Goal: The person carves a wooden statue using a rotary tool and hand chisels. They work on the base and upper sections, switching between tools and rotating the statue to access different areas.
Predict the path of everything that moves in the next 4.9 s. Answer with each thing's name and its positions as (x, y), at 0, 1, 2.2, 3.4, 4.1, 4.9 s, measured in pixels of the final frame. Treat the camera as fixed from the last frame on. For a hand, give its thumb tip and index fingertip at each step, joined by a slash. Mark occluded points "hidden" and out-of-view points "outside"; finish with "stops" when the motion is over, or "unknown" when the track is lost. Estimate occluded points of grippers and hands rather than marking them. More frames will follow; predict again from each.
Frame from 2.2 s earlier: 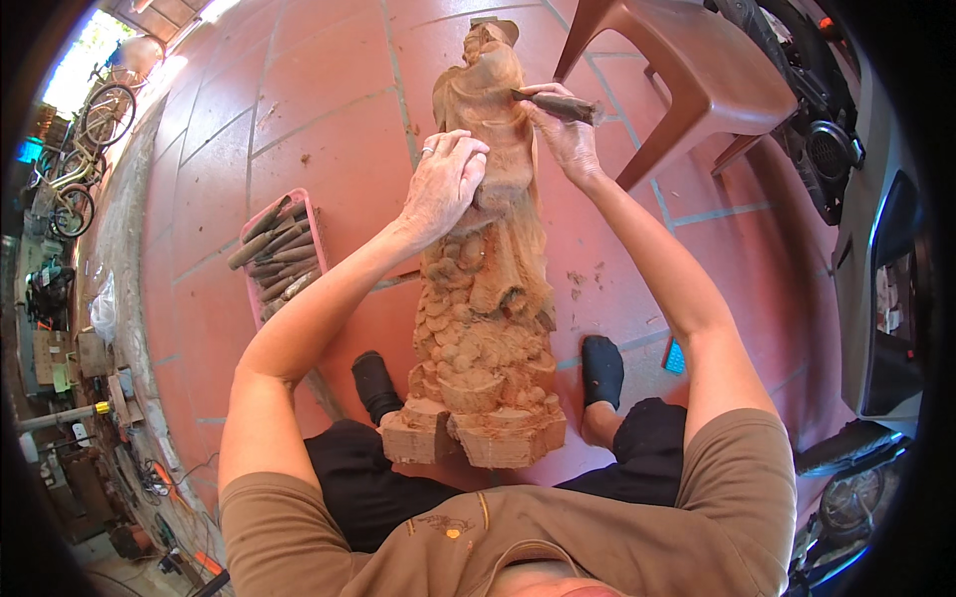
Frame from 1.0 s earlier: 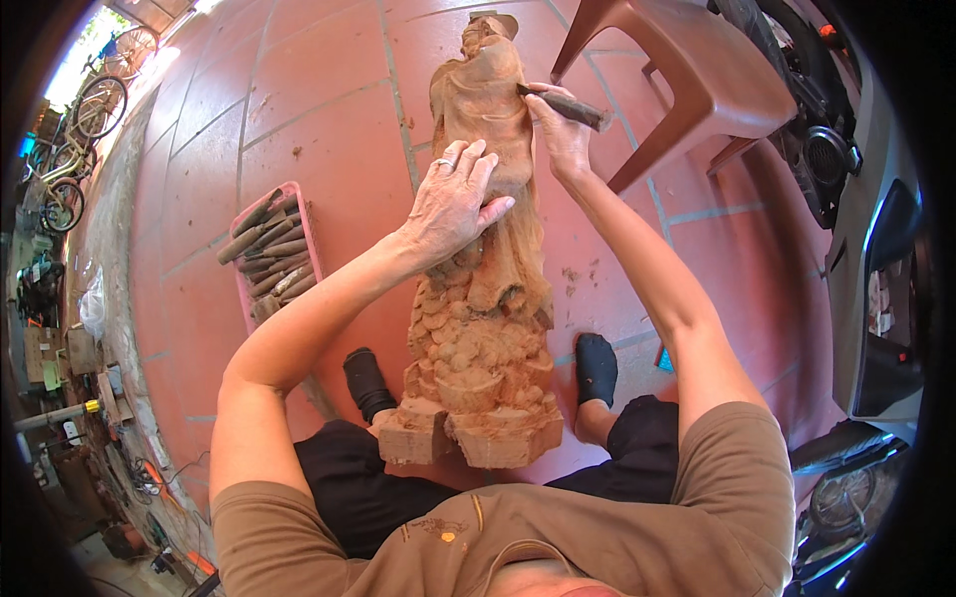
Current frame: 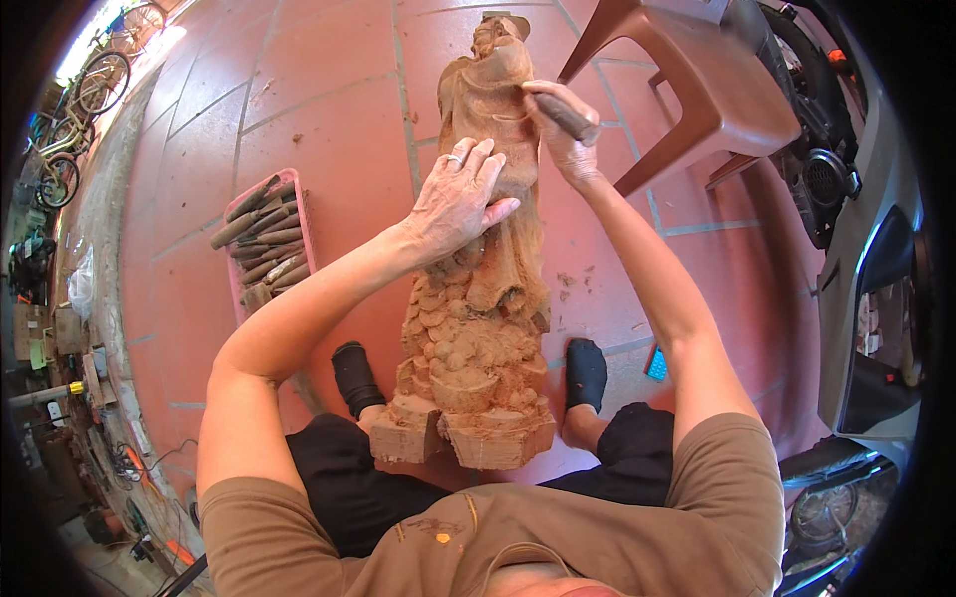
wooden-handled carving chisel: (560, 113) (576, 103) (546, 118) (447, 71) (469, 115) (443, 94)
left hand: (509, 203)/(498, 155) (512, 202)/(499, 155) (513, 204)/(501, 157) (487, 83)/(477, 81) (495, 124)/(494, 109) (477, 107)/(477, 100)
right hand: (533, 99)/(533, 90) (539, 104)/(536, 98) (519, 115)/(517, 107) (517, 117)/(529, 89) (500, 132)/(526, 98) unknown

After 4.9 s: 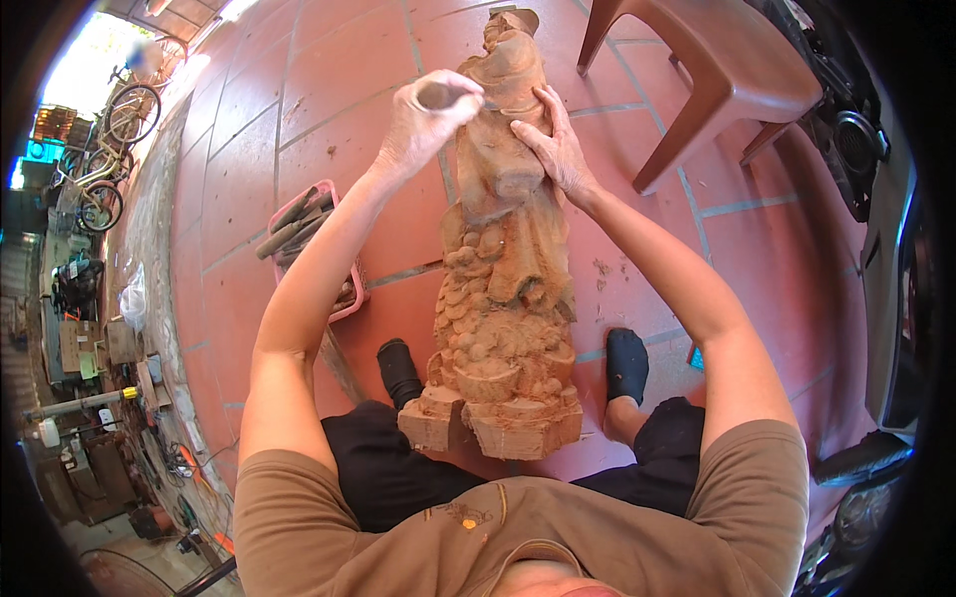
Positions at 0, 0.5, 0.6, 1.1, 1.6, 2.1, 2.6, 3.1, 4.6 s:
wooden-handled carving chisel: (445, 97) (429, 95) (441, 112) (458, 119) (442, 100) (468, 96) (457, 55) (438, 64) (443, 60)
left hand: (480, 105)/(478, 98) (464, 97)/(463, 89) (471, 105)/(468, 98) (477, 117)/(480, 106) (477, 104)/(477, 95) (496, 97)/(495, 93) (491, 75)/(494, 77) (472, 73)/(474, 73) (479, 61)/(477, 59)

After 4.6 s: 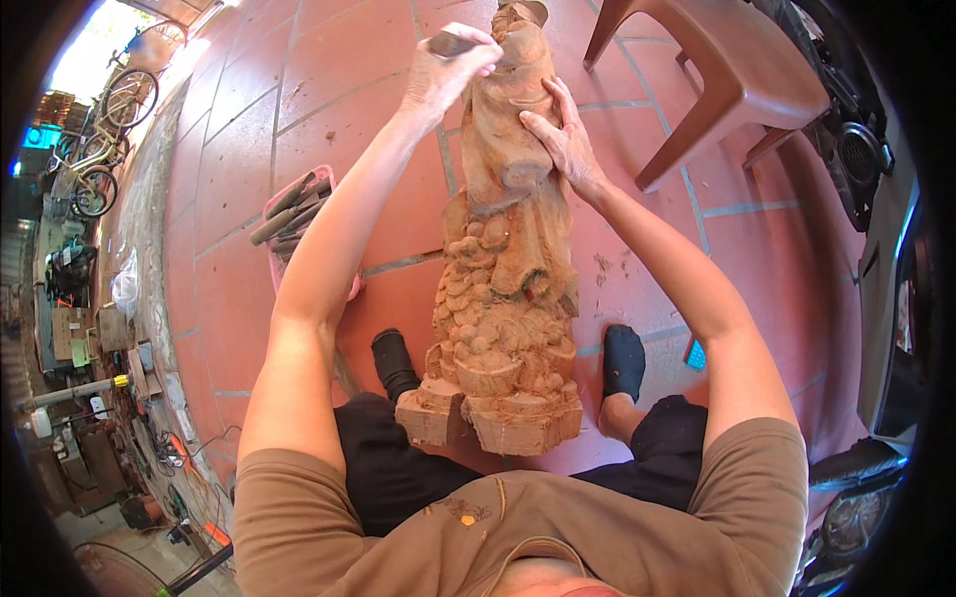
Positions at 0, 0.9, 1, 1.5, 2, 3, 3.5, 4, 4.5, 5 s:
wooden-handled carving chisel: (456, 46) (464, 37) (478, 54) (460, 63) (454, 75) (461, 99) (430, 84) (434, 80) (459, 91) (421, 87)
left hand: (492, 49)/(491, 47) (500, 49)/(495, 54) (508, 56)/(501, 59) (488, 59)/(484, 62) (488, 70)/(486, 70) (495, 97)/(491, 91) (469, 82)/(467, 83) (473, 72)/(473, 73) (496, 79)/(490, 80) (463, 76)/(458, 75)

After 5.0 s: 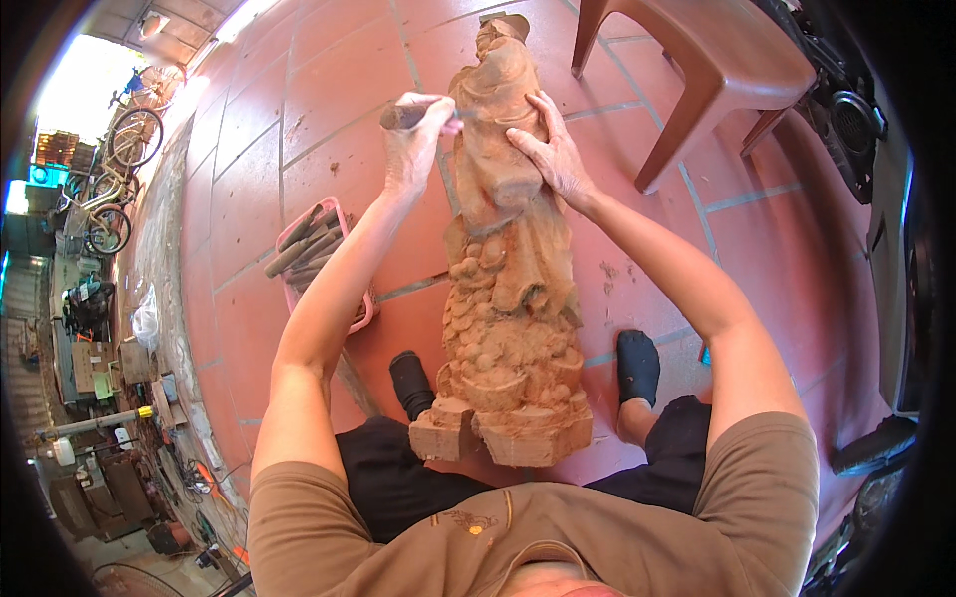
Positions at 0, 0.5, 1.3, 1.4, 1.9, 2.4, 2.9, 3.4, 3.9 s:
wooden-handled carving chisel: (409, 116) (399, 103) (421, 85) (422, 84) (417, 76) (421, 75) (403, 92) (429, 114) (437, 91)
left hand: (448, 101)/(443, 100) (435, 85)/(428, 84) (449, 79)/(443, 78) (449, 78)/(442, 76) (451, 81)/(447, 81) (452, 84)/(448, 85) (435, 96)/(430, 95) (453, 111)/(450, 102) (458, 89)/(454, 80)

